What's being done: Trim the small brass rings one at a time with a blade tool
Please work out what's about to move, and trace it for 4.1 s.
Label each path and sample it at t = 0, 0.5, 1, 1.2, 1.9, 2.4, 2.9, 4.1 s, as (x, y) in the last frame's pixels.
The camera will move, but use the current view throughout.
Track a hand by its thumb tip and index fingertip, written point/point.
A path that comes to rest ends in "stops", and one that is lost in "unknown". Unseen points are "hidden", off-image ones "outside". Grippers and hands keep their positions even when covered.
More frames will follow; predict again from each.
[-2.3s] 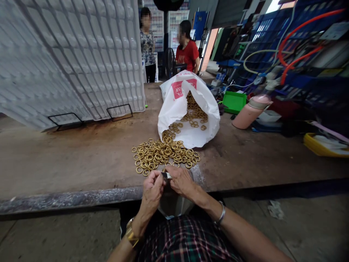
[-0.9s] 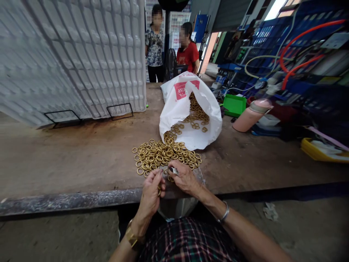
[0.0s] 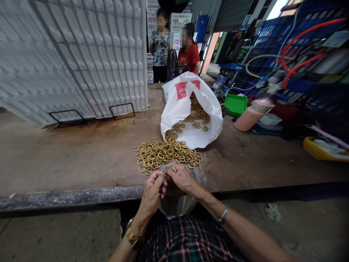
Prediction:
small blade with white handle: (173, 168) (168, 176) (173, 162) (171, 161) (178, 164) (173, 166) (173, 165) (170, 169)
bunch of brass rings: hidden hidden (158, 193) (158, 192) (159, 186) hidden hidden hidden
brass ring: hidden hidden hidden hidden (169, 166) (162, 170) (162, 172) (161, 175)
left hand: (165, 173)/(164, 179) (163, 172)/(163, 177) (162, 176)/(162, 182) (160, 175)/(161, 181) (163, 171)/(161, 169) (161, 171)/(162, 175) (162, 173)/(162, 172) (162, 176)/(162, 180)
right hand: (166, 168)/(168, 175) (170, 177)/(166, 177) (177, 166)/(172, 162) (173, 164)/(170, 159) (169, 163)/(170, 167) (164, 169)/(167, 174) (164, 169)/(166, 173) (162, 170)/(162, 175)

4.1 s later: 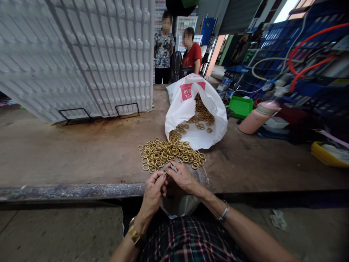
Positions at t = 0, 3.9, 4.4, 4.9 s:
small blade with white handle: (174, 167) (184, 170) stops
right hand: (166, 169)/(166, 173) (187, 172)/(181, 165) stops

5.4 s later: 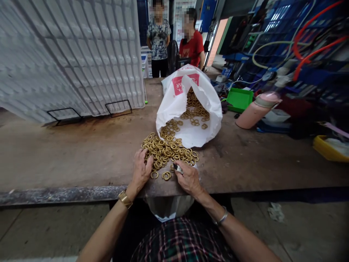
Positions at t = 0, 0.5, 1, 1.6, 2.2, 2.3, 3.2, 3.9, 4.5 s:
small blade with white handle: (178, 168) (179, 176) (178, 171) (175, 174) (169, 181) (169, 181) (183, 166) (175, 165) (157, 174)
brass ring: hidden (168, 171) (167, 175) (166, 178) (165, 176) (164, 176) (162, 184) (146, 193) (140, 192)
left hand: (151, 158)/(149, 150) (168, 174)/(169, 172) (166, 179)/(167, 178) (166, 179)/(167, 185) (165, 178)/(165, 183) (165, 178)/(164, 183) (161, 184)/(163, 190) (147, 180)/(146, 186) (142, 179)/(143, 180)
right hand: (177, 170)/(172, 163) (172, 173)/(168, 170) (168, 171)/(171, 182) (167, 173)/(165, 180) (171, 182)/(168, 184) (171, 182)/(167, 184) (182, 169)/(178, 169) (176, 169)/(173, 165) (159, 176)/(157, 172)

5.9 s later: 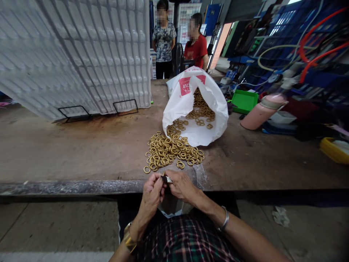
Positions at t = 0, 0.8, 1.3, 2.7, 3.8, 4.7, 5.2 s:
small blade with white handle: (167, 180) (166, 162) (167, 162) (169, 168) (164, 176) (170, 167) (166, 167)
brass ring: (164, 175) (157, 181) hidden hidden hidden hidden hidden
left hand: (164, 176)/(164, 182) (157, 177)/(159, 180) (156, 174)/(156, 177) (160, 174)/(160, 179) (159, 173)/(159, 179) (155, 177)/(156, 183) (152, 176)/(154, 178)
right hand: (170, 180)/(166, 181) (170, 165)/(167, 159) (170, 165)/(166, 159) (163, 169)/(161, 174) (169, 178)/(165, 174) (171, 170)/(168, 167) (169, 168)/(165, 166)

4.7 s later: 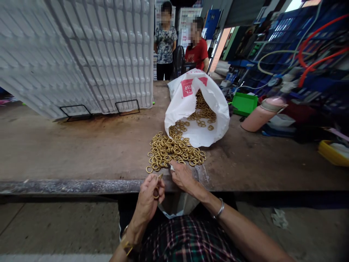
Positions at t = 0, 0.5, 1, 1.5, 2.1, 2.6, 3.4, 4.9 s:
small blade with white handle: (172, 167) (167, 167) (174, 170) (174, 166) (174, 167) (169, 175) (168, 159) (176, 167)
left hand: (158, 176)/(159, 183) (155, 175)/(156, 178) (163, 171)/(164, 174) (164, 172)/(164, 176) (163, 173)/(163, 179) (163, 173)/(162, 177) (160, 174)/(161, 179) (167, 176)/(167, 179)
right hand: (173, 170)/(170, 168) (170, 168)/(167, 166) (167, 172)/(169, 176) (165, 168)/(168, 175) (167, 167)/(168, 174) (169, 177)/(164, 176) (172, 161)/(169, 157) (168, 171)/(168, 172)

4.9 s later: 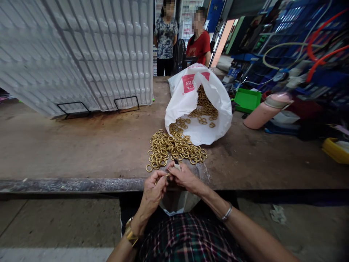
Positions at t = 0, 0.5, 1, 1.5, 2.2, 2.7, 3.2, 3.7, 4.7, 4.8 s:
small blade with white handle: (177, 166) (173, 169) (169, 176) (171, 165) (147, 150) (146, 149) (160, 172) (179, 166) (174, 174) (171, 177)
left hand: (167, 175)/(167, 178) (167, 176)/(167, 182) (165, 174)/(164, 180) (166, 180)/(167, 187) (142, 175)/(146, 178) (143, 173)/(143, 178) (159, 171)/(159, 177) unknown
right hand: (168, 170)/(168, 171) (166, 169)/(166, 175) (173, 179)/(167, 179) (175, 168)/(170, 166) (152, 151)/(153, 153) (152, 151)/(151, 149) (165, 174)/(160, 170) (172, 166)/(174, 173) (172, 176)/(169, 177) (173, 180)/(169, 178)

